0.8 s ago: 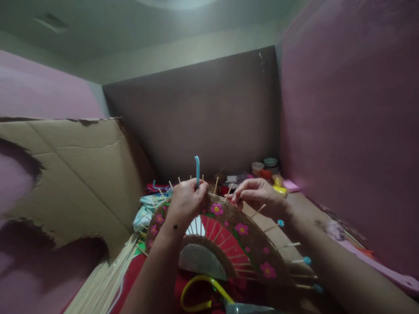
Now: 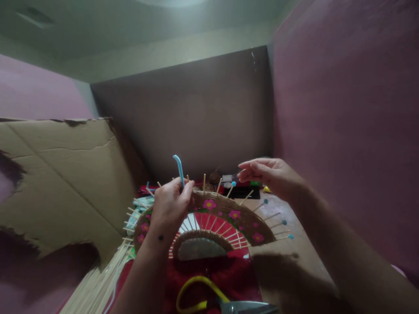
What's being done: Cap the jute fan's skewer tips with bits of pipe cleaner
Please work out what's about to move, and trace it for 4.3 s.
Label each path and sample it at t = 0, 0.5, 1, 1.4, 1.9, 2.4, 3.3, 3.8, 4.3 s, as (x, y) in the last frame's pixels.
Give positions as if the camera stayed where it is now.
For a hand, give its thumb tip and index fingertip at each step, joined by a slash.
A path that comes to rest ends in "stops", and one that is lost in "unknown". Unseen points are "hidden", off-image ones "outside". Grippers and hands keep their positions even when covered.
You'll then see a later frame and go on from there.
jute fan with pink flowers: (207, 223) (204, 226) (199, 228) (197, 230) (203, 230) (208, 231) (205, 236) stops
light blue pipe cleaner: (181, 172) (186, 175) (196, 177) (170, 185) (180, 197) (193, 198) (186, 183) (184, 193) (188, 192)
left hand: (194, 182)/(194, 193) (196, 184)/(197, 192) (200, 188)/(202, 194) (197, 188)/(196, 181) (206, 186)/(209, 183) (209, 188)/(214, 182) (208, 189)/(210, 186) (210, 189)/(210, 191) (215, 193)/(216, 193)
right hand: (251, 164)/(242, 167) (235, 180)/(229, 176) (211, 191)/(213, 170) (212, 190)/(211, 182) (211, 189)/(210, 182) (214, 188)/(211, 175) (219, 190)/(212, 189) (212, 193)/(212, 200) (218, 193)/(217, 202)

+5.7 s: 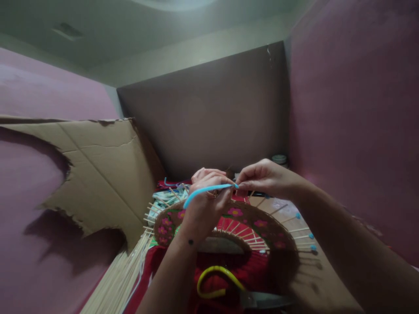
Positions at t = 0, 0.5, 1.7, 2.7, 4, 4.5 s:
right hand: (237, 189)/(236, 192) (238, 191)/(238, 192) (231, 190)/(236, 192) (230, 191)/(234, 194) (232, 191)/(232, 197) (230, 190)/(228, 195)

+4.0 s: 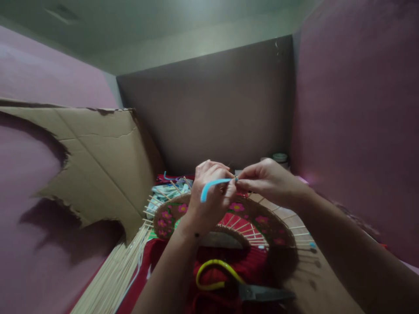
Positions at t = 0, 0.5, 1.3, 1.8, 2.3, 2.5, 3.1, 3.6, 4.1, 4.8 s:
jute fan with pink flowers: (227, 222) (225, 220) (236, 221) (242, 218) (244, 215) (246, 218) (243, 221) (245, 223) (245, 222) (239, 219)
light blue pipe cleaner: (215, 182) (209, 181) (206, 186) (209, 191) (247, 210) (271, 177) (214, 156) (245, 202) (245, 157) (210, 169)
left hand: (234, 181)/(235, 185) (232, 179)/(233, 184) (231, 180)/(231, 185) (232, 182)/(234, 186) (243, 185)/(241, 188) (249, 179)/(242, 188) (225, 174)/(222, 176) (247, 186)/(245, 196) (247, 175)/(240, 174) (229, 182)/(225, 185)
right hand: (236, 185)/(235, 192) (235, 184)/(231, 189) (234, 184)/(230, 190) (237, 183)/(231, 190) (235, 183)/(229, 190) (237, 185)/(231, 193) (235, 184)/(228, 193) (235, 180)/(231, 188) (237, 185)/(227, 193) (232, 181)/(227, 190)

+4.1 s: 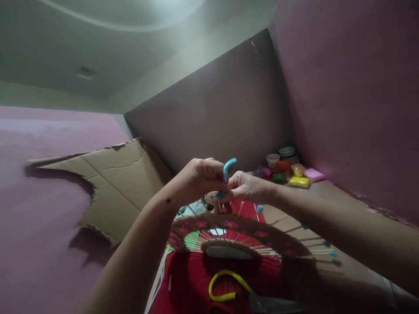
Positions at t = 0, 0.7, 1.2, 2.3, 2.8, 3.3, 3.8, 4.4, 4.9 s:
jute fan with pink flowers: (232, 235) (227, 233) (225, 233) (225, 228) (223, 224) (226, 225) (230, 227) (215, 219) (213, 219)
light blue pipe cleaner: (227, 170) (194, 188) (195, 197) (201, 180) (208, 175) (208, 175) (207, 176) stops
scissors with yellow and red handles: (249, 300) (249, 300) (249, 300) (249, 305) (226, 276) (219, 227) (225, 220) (232, 212) (233, 210)
left hand: (230, 188)/(224, 188) (212, 198)/(209, 201) (214, 199)/(214, 204) (234, 308)/(240, 294) (221, 297)/(220, 295) (219, 255)/(217, 236) (229, 241)/(225, 230) (233, 230)/(231, 231) (234, 228)/(230, 227)
right hand: (221, 200)/(216, 207) (217, 196)/(216, 204) (220, 199)/(215, 198) (222, 186)/(219, 187) (225, 182)/(227, 179) (227, 182)/(230, 179) (226, 182)/(229, 181) stops

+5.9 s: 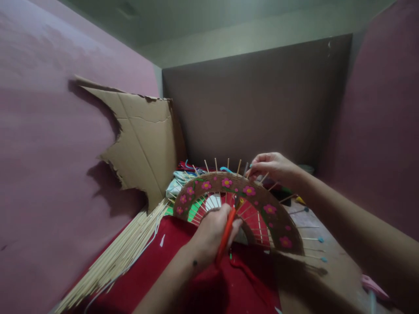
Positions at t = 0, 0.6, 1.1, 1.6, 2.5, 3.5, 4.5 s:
jute fan with pink flowers: (232, 201) (232, 204) (233, 207) (230, 206) (222, 204) (217, 212) (218, 213)
light blue pipe cleaner: (226, 170) (226, 170) (228, 171) (225, 163) (227, 165) (218, 181) hidden
scissors with yellow and red handles: (232, 214) (223, 263) stops
left hand: (237, 221)/(233, 225) (225, 224)/(227, 224) (230, 172)/(236, 170) (226, 167)/(230, 162) (226, 170)/(230, 175) (216, 183)/(216, 190) (217, 180)/(218, 185)
right hand: (249, 167)/(255, 168) (251, 170)/(252, 171) (253, 172)/(255, 174) (254, 174)/(253, 176) (237, 175)/(231, 161) (221, 184)/(216, 182) (222, 186)/(216, 185)

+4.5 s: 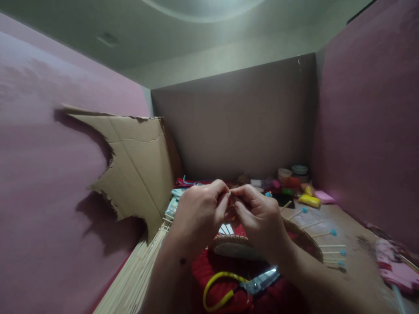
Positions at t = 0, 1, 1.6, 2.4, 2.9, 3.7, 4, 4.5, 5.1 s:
left hand: (229, 195)/(229, 200) (230, 196)/(232, 197) (228, 195)/(228, 199) (228, 194)/(228, 199) (228, 194)/(228, 200) (223, 201)/(221, 206) (233, 194)/(228, 202) (223, 199)/(223, 205) (224, 202)/(225, 208)
right hand: (235, 200)/(228, 200) (236, 199)/(229, 195) (235, 199)/(232, 192) (235, 198)/(234, 192) (235, 198)/(232, 194) (235, 199)/(230, 198) (236, 200)/(231, 197) (234, 194)/(226, 188) (234, 194)/(227, 192)

